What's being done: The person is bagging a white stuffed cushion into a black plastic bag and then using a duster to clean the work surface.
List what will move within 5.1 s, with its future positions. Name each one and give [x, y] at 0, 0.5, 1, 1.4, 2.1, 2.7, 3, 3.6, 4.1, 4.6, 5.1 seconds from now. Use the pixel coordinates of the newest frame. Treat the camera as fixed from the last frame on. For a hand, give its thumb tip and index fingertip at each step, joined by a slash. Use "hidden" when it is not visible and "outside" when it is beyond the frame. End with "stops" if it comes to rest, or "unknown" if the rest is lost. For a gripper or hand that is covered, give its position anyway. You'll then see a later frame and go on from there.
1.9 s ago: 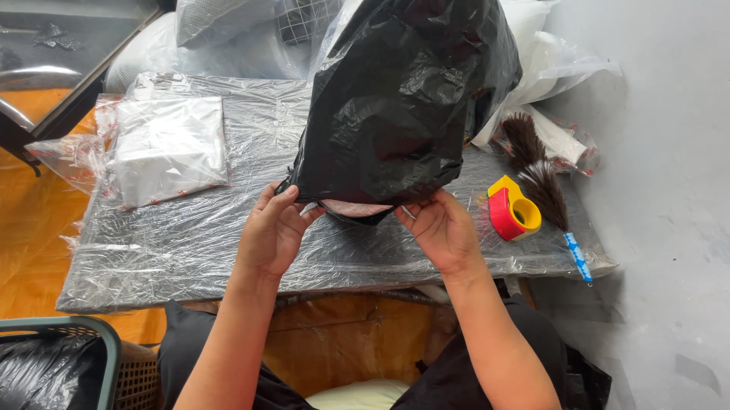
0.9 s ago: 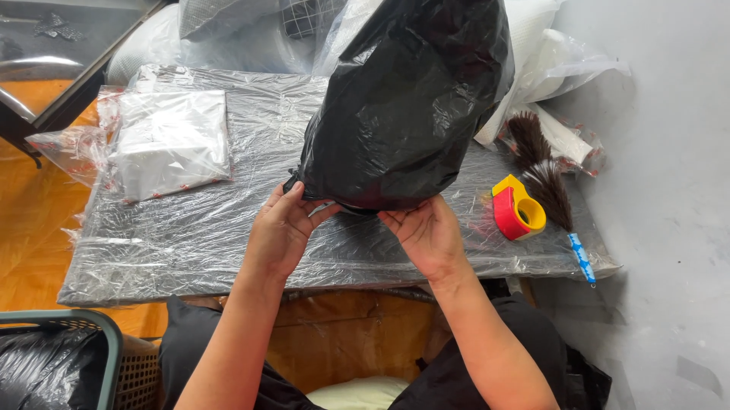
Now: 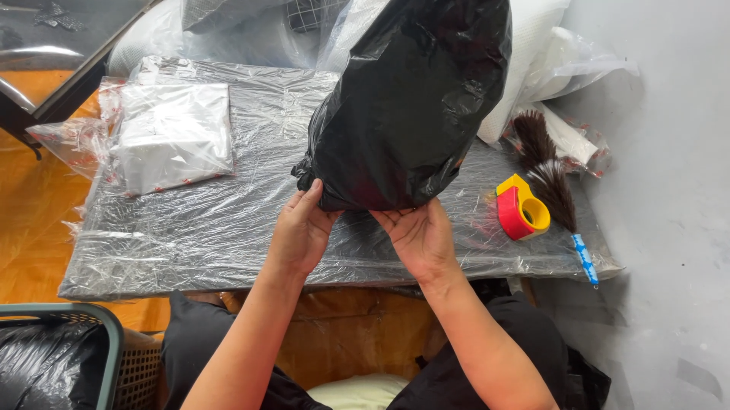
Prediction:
black plastic bag with cushion inside: [405, 116] [402, 114] [417, 125] [387, 206] [397, 249] [396, 245] [395, 244] [394, 247] [393, 243] [393, 241] [393, 250]
left hand: [314, 182]/[325, 176] [315, 184]/[318, 182] [327, 197]/[329, 194] [307, 218]/[301, 223] [331, 281]/[328, 274] [337, 281]/[332, 278] [339, 277]/[334, 276] [347, 290]/[348, 273] [357, 285]/[357, 275] [372, 280]/[371, 279] [365, 263]/[359, 260]
right hand: [431, 185]/[405, 182] [425, 188]/[420, 196] [429, 198]/[439, 176] [435, 214]/[435, 200] [455, 230]/[454, 226] [423, 295]/[431, 281] [428, 286]/[436, 285] [415, 280]/[421, 281] [404, 281]/[405, 280] [392, 265]/[395, 267] [414, 275]/[424, 274]

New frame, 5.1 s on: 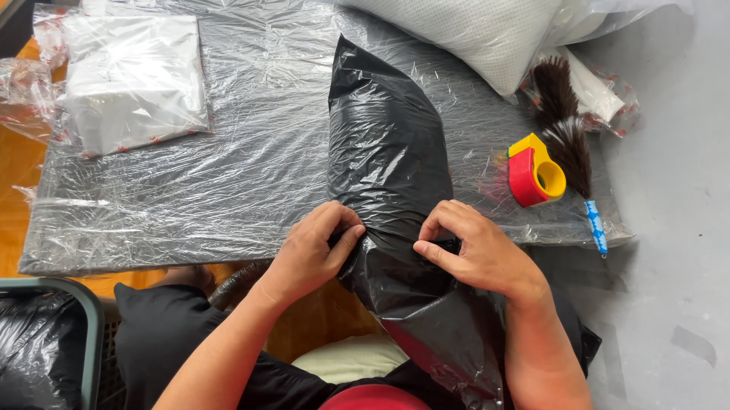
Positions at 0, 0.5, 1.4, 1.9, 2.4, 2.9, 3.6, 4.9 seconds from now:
black plastic bag with cushion inside: [394, 216] [390, 218] [387, 215] [386, 215] [381, 212] [375, 217] [379, 214] [445, 88]
left hand: [362, 230]/[355, 228] [355, 225]/[342, 226] [346, 213]/[324, 226] [343, 211]/[317, 225] [330, 205]/[311, 223] [311, 184]/[307, 212] [311, 202]/[316, 218] [300, 126]/[309, 139]
right hand: [417, 245]/[428, 243] [419, 220]/[424, 222] [427, 219]/[430, 220] [440, 236]/[453, 237] [435, 230]/[438, 234] [426, 206]/[426, 213] [437, 231]/[419, 232] [493, 130]/[481, 126]

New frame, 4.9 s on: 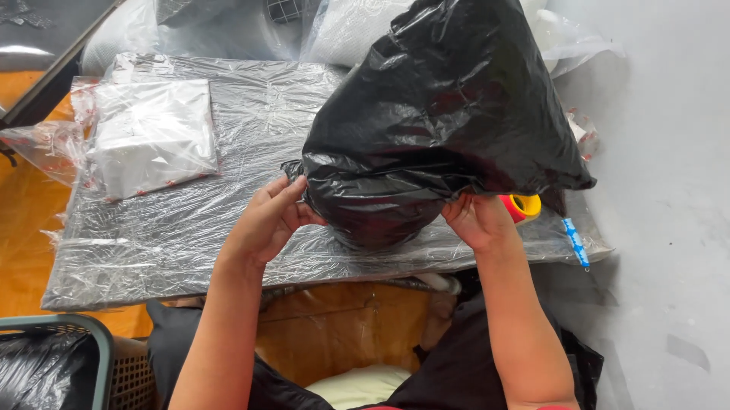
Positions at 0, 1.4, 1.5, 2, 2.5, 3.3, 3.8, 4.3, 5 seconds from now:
black plastic bag with cushion inside: [422, 137] [425, 127] [423, 125] [427, 124] [412, 126] [407, 120] [406, 120] [396, 118] [392, 127]
left hand: [302, 175]/[309, 185] [292, 183]/[293, 193] [292, 183]/[293, 194] [302, 187]/[303, 201] [302, 190]/[309, 199] [336, 206]/[333, 216] [344, 213]/[332, 217] [302, 171]/[309, 187] [307, 165]/[305, 170]
right hand: [469, 168]/[458, 165] [456, 194]/[441, 200] [451, 196]/[436, 201] [462, 196]/[439, 202] [446, 196]/[431, 199] [441, 197]/[428, 204] [425, 200]/[426, 212] [447, 158]/[439, 162] [428, 158]/[428, 139]

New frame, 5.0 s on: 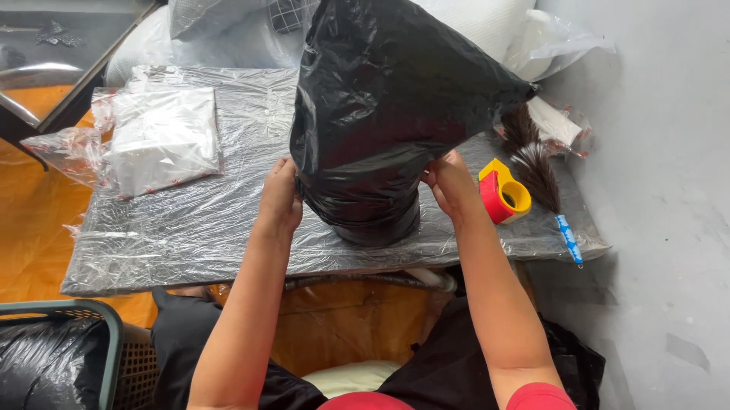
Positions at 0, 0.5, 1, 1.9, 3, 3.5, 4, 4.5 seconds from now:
black plastic bag with cushion inside: [382, 125] [357, 216] [358, 224] [361, 225] [360, 222] [364, 228] [367, 230] [379, 222]
left hand: [303, 162]/[302, 167] [293, 197]/[294, 198] [309, 209]/[313, 198] [315, 188]/[315, 188] [310, 190]/[307, 193] [305, 180]/[306, 185] [307, 195]/[311, 202] [292, 178]/[300, 186]
right hand: [417, 155]/[418, 136] [392, 212]/[389, 189] [388, 212]/[390, 207] [386, 198]/[389, 198] [405, 202]/[405, 199] [400, 190]/[400, 195] [411, 206]/[406, 212] [437, 242]/[432, 242]

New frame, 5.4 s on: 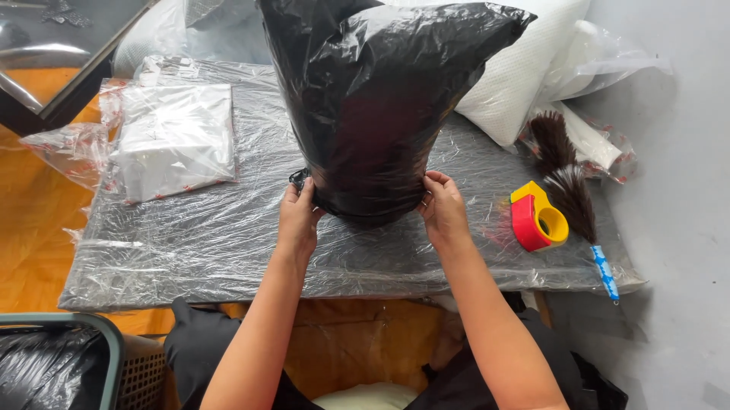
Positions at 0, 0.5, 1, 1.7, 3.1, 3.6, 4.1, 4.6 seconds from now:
black plastic bag with cushion inside: [371, 114] [370, 122] [398, 111] [373, 181] [378, 178] stops
left hand: [311, 177]/[311, 180] [316, 185]/[317, 182] [323, 182]/[319, 179] [325, 202]/[313, 179] [346, 213]/[339, 200] [367, 241]/[324, 192] [369, 227]/[333, 192] [372, 238]/[338, 177]
right hand: [426, 176]/[432, 173] [431, 170]/[428, 175] [433, 167]/[429, 166] [428, 194]/[426, 181] [431, 203]/[427, 187] [399, 249]/[429, 191] [399, 235]/[428, 196] [403, 242]/[428, 183]

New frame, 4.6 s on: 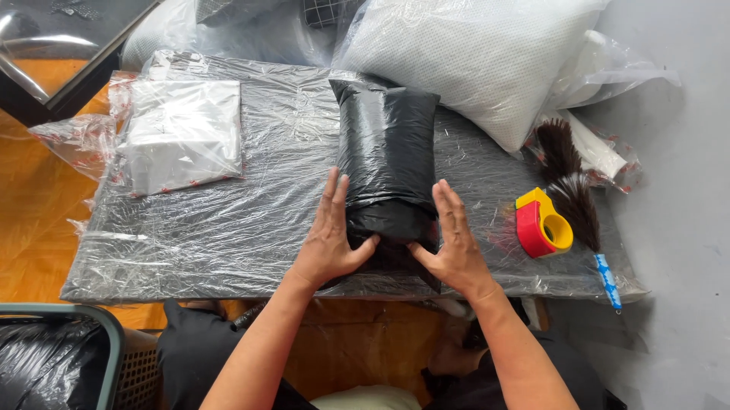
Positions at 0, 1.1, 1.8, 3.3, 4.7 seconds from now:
black plastic bag with cushion inside: [388, 180] [387, 180] [384, 174] [358, 177] [358, 177]
left hand: [379, 240]/[347, 178] [389, 231]/[361, 196] [326, 212]/[329, 187] [366, 238]/[362, 208] [374, 238]/[369, 217]
right hand: [409, 245]/[436, 187] [436, 199]/[419, 197] [422, 209]/[426, 180] [390, 193]/[392, 187] [391, 177]/[385, 171]

